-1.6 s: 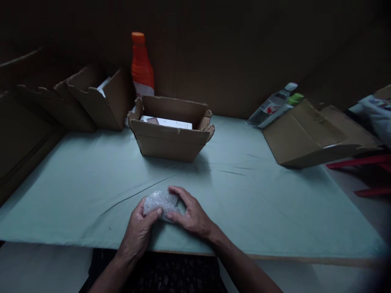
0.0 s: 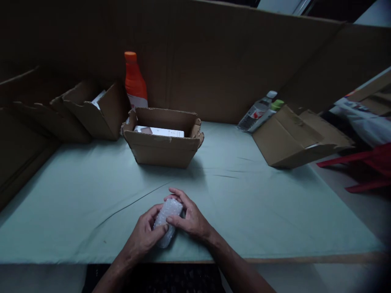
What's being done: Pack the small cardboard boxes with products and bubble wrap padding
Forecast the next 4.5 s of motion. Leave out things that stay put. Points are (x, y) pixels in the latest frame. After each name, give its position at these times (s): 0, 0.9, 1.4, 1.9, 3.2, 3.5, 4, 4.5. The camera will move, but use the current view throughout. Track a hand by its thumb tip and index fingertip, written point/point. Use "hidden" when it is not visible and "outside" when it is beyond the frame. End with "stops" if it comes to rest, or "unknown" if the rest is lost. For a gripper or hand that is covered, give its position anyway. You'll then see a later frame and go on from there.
rolled bubble wrap bundle: (167, 220) (169, 216) (167, 217) (167, 216) (167, 216) (192, 195) (202, 123) (192, 129)
left hand: (170, 223)/(171, 207) (170, 225)/(169, 211) (166, 221)/(165, 211) (166, 221)/(165, 210) (164, 217)/(164, 210) (148, 209)/(152, 203) (150, 209)/(151, 204) (152, 208)/(154, 204)
right hand: (167, 220)/(168, 191) (170, 214)/(171, 203) (169, 218)/(169, 203) (170, 216)/(170, 203) (169, 220)/(168, 204) (197, 193)/(196, 181) (201, 120)/(206, 115) (189, 131)/(193, 131)

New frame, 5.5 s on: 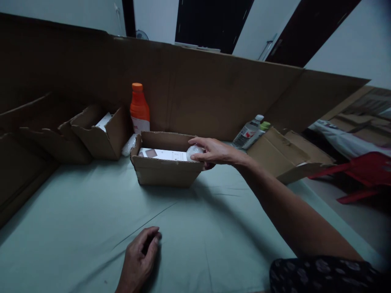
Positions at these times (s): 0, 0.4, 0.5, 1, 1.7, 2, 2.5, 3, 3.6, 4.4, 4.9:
rolled bubble wrap bundle: (194, 153) (192, 157) (193, 158) (192, 159) (193, 157) (193, 157) (188, 183) (220, 194) (216, 192) (237, 203) (235, 201)
small open cardboard box with white product: (167, 165) (167, 165) (167, 165) (167, 165) (167, 165) (167, 163) (152, 194) (185, 204) (179, 202) (195, 203) (192, 201)
left hand: (158, 236)/(159, 231) (157, 237)/(159, 230) (156, 237)/(158, 231) (156, 237)/(157, 230) (139, 206)/(134, 197) (147, 170)/(139, 163) (134, 213)/(120, 202) (155, 228)/(147, 215) (150, 227)/(139, 217) (172, 219)/(163, 206) (173, 221)/(163, 205)
right hand: (191, 158)/(187, 148) (191, 163)/(191, 163) (193, 164)/(192, 162) (192, 162)/(192, 162) (226, 163)/(222, 162) (189, 179)/(189, 170) (189, 207)/(184, 193) (213, 216)/(212, 202) (209, 220)/(201, 201) unknown

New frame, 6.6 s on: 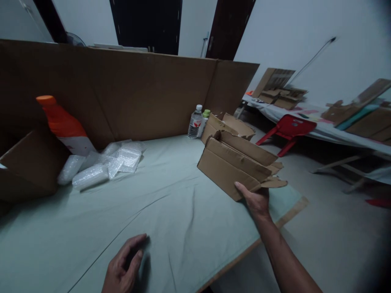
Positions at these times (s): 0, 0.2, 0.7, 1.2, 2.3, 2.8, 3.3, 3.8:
small open cardboard box with white product: (237, 167) (234, 161) (233, 158) (232, 158) (204, 159) stops
small open cardboard box with white product: (27, 167) (27, 167) (27, 167) (27, 167) (27, 167) (27, 167) (27, 167) (24, 159)
long bubble wrap strip: (90, 177) (90, 177) (90, 177) (90, 177) (90, 177) (90, 177) (76, 206) (83, 223)
left hand: (141, 247)/(145, 237) (141, 247)/(145, 238) (141, 247)/(145, 238) (141, 247)/(146, 237) (124, 277)/(135, 260) (87, 245)/(97, 236) (59, 246)/(70, 234) (9, 170)/(9, 154)
right hand: (236, 181)/(245, 175) (234, 175)/(243, 170) (233, 172)/(244, 166) (231, 174)/(245, 167) (138, 239)/(127, 228) (108, 192)/(101, 187) (94, 213)/(89, 214) (97, 223)/(104, 227)

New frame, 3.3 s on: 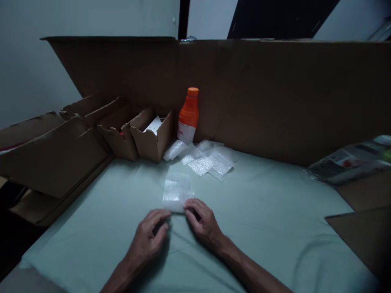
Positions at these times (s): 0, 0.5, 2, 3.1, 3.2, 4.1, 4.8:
small open cardboard box with white product: (153, 136) (155, 135) (130, 216) (222, 197) (222, 195) (227, 202) (227, 202)
long bubble wrap strip: (177, 193) (180, 214) (202, 196) (263, 239) (262, 238) outside outside
left hand: (164, 222)/(170, 216) (155, 143)/(158, 132) (80, 263)/(48, 230) (186, 213)/(183, 201) (186, 211)/(185, 202) outside/(204, 261) outside/(185, 290)
right hand: (188, 209)/(183, 207) (190, 222)/(194, 231) (213, 201)/(215, 203) (258, 221)/(248, 212) (260, 220)/(249, 210) outside outside/(182, 268)

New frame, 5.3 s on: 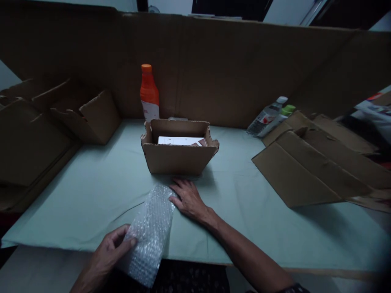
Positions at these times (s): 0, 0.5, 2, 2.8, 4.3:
long bubble wrap strip: (150, 234) (158, 235) (161, 231) stops
left hand: (138, 235)/(137, 242) (140, 258)/(131, 267) (149, 239)/(146, 248) (150, 237)/(146, 246) (150, 234)/(148, 242)
right hand: (170, 198)/(168, 187) (180, 185)/(179, 186) (170, 186)/(166, 178) (173, 188)/(170, 182) (168, 186)/(167, 181)

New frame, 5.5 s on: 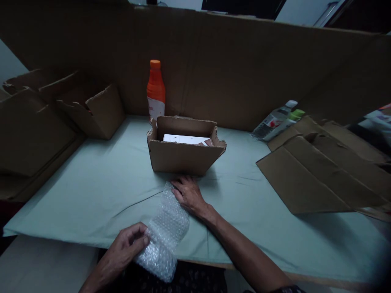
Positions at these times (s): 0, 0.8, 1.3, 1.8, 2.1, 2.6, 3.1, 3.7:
long bubble wrap strip: (164, 234) (167, 219) (174, 213) (177, 210) (177, 210) (176, 217) (173, 236) (176, 225)
left hand: (151, 235)/(148, 244) (151, 218)/(149, 214) (155, 212)/(157, 207) (166, 215)/(160, 204) (166, 217)/(162, 207) (162, 229)/(158, 207) (158, 251)/(164, 242) (158, 231)/(157, 236)
right hand: (173, 190)/(170, 184) (185, 274)/(164, 228) (180, 219)/(186, 233) (192, 217)/(192, 203) (181, 218)/(176, 212) (178, 229)/(176, 234) (176, 258)/(171, 260) (190, 211)/(191, 216)

